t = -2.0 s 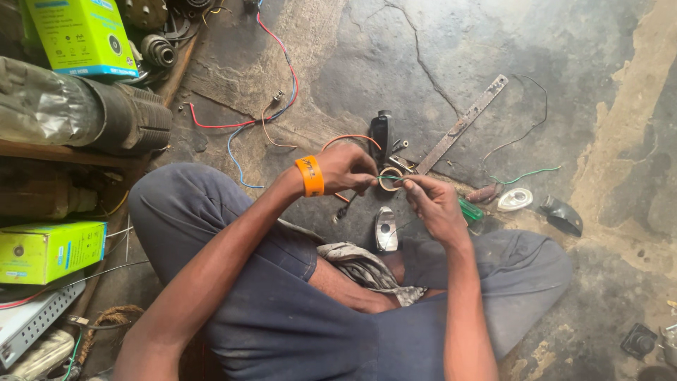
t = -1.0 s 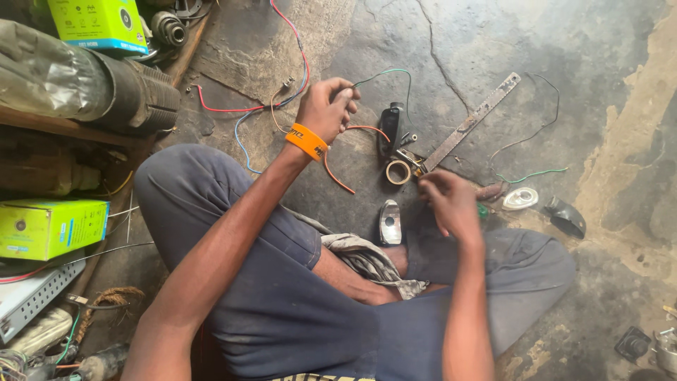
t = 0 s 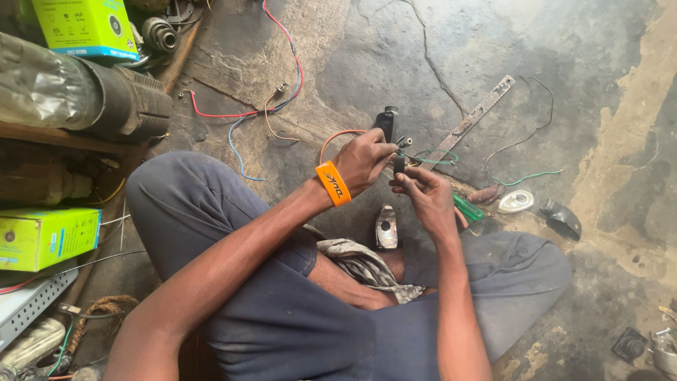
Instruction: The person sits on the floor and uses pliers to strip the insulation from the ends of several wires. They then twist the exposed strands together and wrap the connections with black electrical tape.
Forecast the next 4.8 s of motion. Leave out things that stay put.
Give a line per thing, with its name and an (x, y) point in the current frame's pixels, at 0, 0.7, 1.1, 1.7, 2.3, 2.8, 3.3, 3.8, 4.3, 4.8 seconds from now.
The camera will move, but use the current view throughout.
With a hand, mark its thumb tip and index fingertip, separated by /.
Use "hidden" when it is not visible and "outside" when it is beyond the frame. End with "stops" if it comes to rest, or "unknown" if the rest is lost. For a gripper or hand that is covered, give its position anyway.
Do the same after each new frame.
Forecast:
black electrical tape roll: (399, 165) (402, 163) (403, 162) (400, 171) (399, 169) (401, 170) (400, 173) (411, 173) (407, 163) (400, 167)
green and black wires with bulb socket: (425, 161) (424, 167) (426, 164) (426, 155) (422, 149) (423, 155) (424, 163) (439, 162) (451, 156) (423, 165)
left hand: (390, 159)/(397, 147) (397, 164)/(399, 158) (398, 162)/(403, 132) (397, 160)/(399, 149) (392, 153)/(396, 145) (391, 153)/(395, 146) (394, 156)/(395, 150) (389, 159)/(396, 155) (395, 163)/(389, 161) (390, 160)/(382, 176)
right hand: (401, 179)/(397, 169) (401, 177)/(401, 165) (401, 179)/(401, 166) (403, 184)/(402, 173) (401, 189)/(399, 183) (402, 191)/(400, 187) (401, 194)/(399, 189) (420, 196)/(409, 178) (419, 200)/(424, 154) (393, 184)/(403, 183)

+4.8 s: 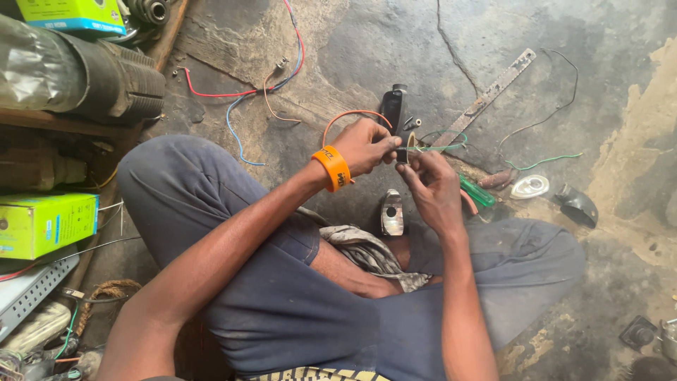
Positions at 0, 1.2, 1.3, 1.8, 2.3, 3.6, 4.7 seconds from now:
black electrical tape roll: (407, 149) (398, 140) (402, 151) (401, 173) hidden (360, 188) (360, 188)
green and black wires with bulb socket: (432, 147) (424, 126) (412, 127) (398, 155) hidden (433, 119) (436, 122)
left hand: (397, 143)/(388, 159) (391, 124)/(380, 146) (393, 133)/(381, 156) (398, 161)/(377, 150) (380, 112)/(385, 100) (400, 124)/(403, 161) (414, 158)/(410, 154)
right hand: (399, 168)/(410, 166) (394, 164)/(390, 148) (392, 165)/(408, 125) (383, 174)/(385, 157) (370, 178)/(373, 168) (410, 157)/(403, 157) (430, 150)/(423, 147)

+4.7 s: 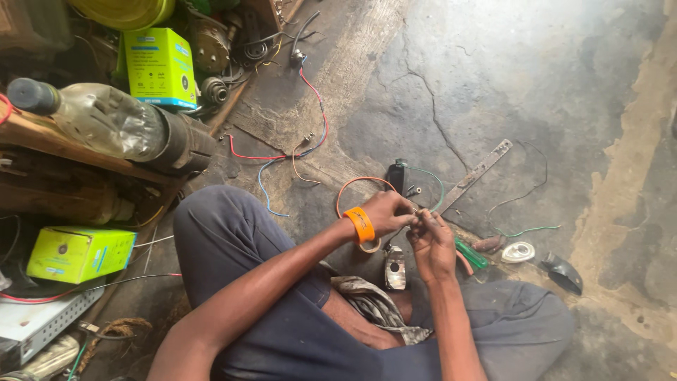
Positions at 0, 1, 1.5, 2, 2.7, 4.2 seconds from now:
green and black wires with bulb socket: (434, 190) (310, 106) stops
orange wire: (345, 186) (345, 186) (332, 249) (340, 238) hidden (380, 213)
red-handled pliers: (461, 257) (461, 257) (461, 257) (461, 257) (461, 257) (452, 247)
left hand: (415, 222)/(411, 218) (355, 146)/(344, 135) (366, 199)/(367, 199) (390, 202)/(394, 202) (392, 201)/(396, 200) (384, 175)/(382, 176)
right hand: (429, 215)/(423, 212) (466, 212)/(455, 205) (467, 213)/(456, 206) (445, 215)/(436, 208) (449, 214)/(441, 210) (438, 247)/(443, 242)

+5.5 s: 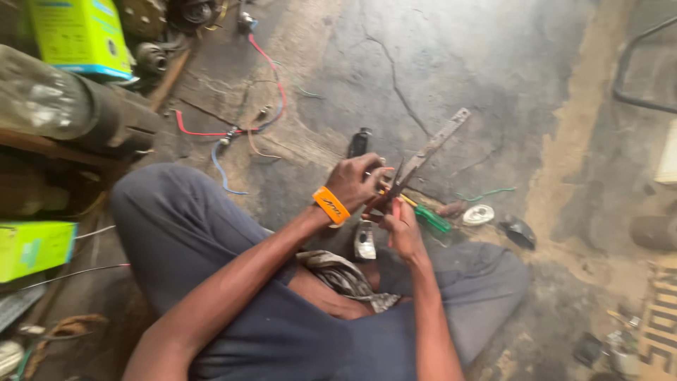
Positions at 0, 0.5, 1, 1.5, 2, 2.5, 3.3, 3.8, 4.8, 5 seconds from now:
orange wire: hidden (389, 186) (384, 193) (343, 231) (339, 234) (360, 213) (394, 180) (387, 184) (375, 189) (374, 191)
red-handled pliers: (395, 198) (393, 197) (391, 199) (393, 198) (388, 197) (384, 198) (406, 189) (363, 196) (385, 193) (389, 197)
left hand: (380, 170)/(382, 166) (386, 187)/(382, 187) (386, 194)/(380, 191) (386, 190)/(387, 188) (383, 191)/(379, 188) (379, 193)/(373, 193) (380, 185)/(380, 189) (358, 149)/(363, 140) (374, 198)/(368, 192) (375, 201)/(370, 190)
right hand: (383, 219)/(375, 198) (379, 218)/(374, 194) (381, 219)/(377, 206) (382, 216)/(380, 195) (380, 217)/(377, 207) (375, 219)/(372, 214) (388, 204)/(385, 202) (353, 212)/(349, 204) (381, 222)/(374, 219) (382, 225)/(375, 223)

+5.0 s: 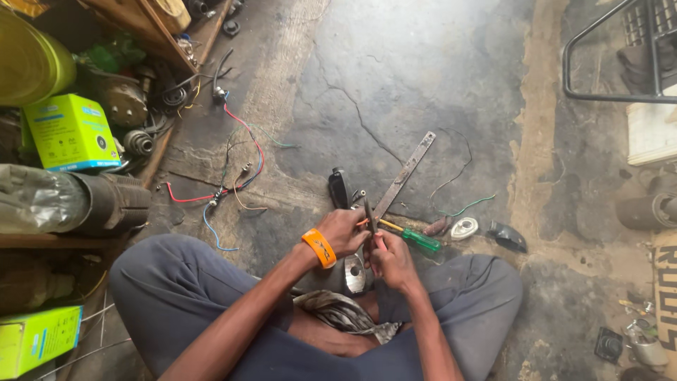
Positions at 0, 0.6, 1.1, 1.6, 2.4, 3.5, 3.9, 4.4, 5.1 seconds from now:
red-handled pliers: (372, 228) (371, 224) (368, 230) (368, 233) (376, 236) stops
left hand: (366, 231)/(360, 222) (367, 232)/(363, 221) (363, 237)/(357, 230) (363, 241)/(358, 233) (371, 235)/(376, 247) (366, 237)/(362, 238) (368, 239)/(373, 249) (366, 234)/(367, 230) (366, 238)/(358, 238)
right hand: (376, 254)/(370, 253) (375, 254)/(367, 252) (371, 266)/(365, 257) (369, 261)/(359, 246) (376, 258)/(368, 240) (373, 258)/(367, 245) (372, 257)/(365, 235) (370, 254)/(366, 244) (372, 261)/(364, 248)

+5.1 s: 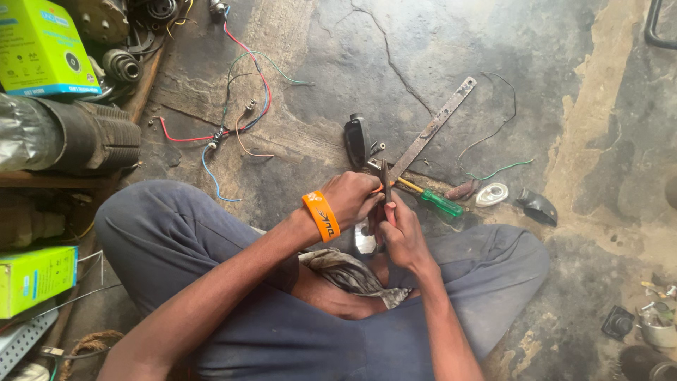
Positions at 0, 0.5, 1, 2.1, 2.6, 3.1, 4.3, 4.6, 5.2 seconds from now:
orange wire: (378, 189) (378, 184) (374, 186) (372, 176) (371, 185) (370, 194) (367, 153) (330, 140) (330, 160)
red-handled pliers: (387, 197) (390, 193) (387, 194) (407, 187) (383, 199) hidden (385, 208) (385, 208) (385, 197)
left hand: (381, 197)/(371, 196) (384, 197)/(381, 186) (382, 196)/(383, 186) (384, 194)/(370, 180) (362, 189)/(369, 176) (366, 191)/(370, 180) (322, 114)/(334, 115) (314, 102)/(313, 106) (313, 92)/(321, 95)
right hand: (385, 222)/(377, 207) (389, 224)/(376, 204) (389, 228)/(379, 208) (396, 197)/(392, 188) (386, 199)/(386, 190) (374, 199)/(375, 201) (423, 179)/(418, 193) (404, 192)/(405, 194) (390, 221)/(399, 198)

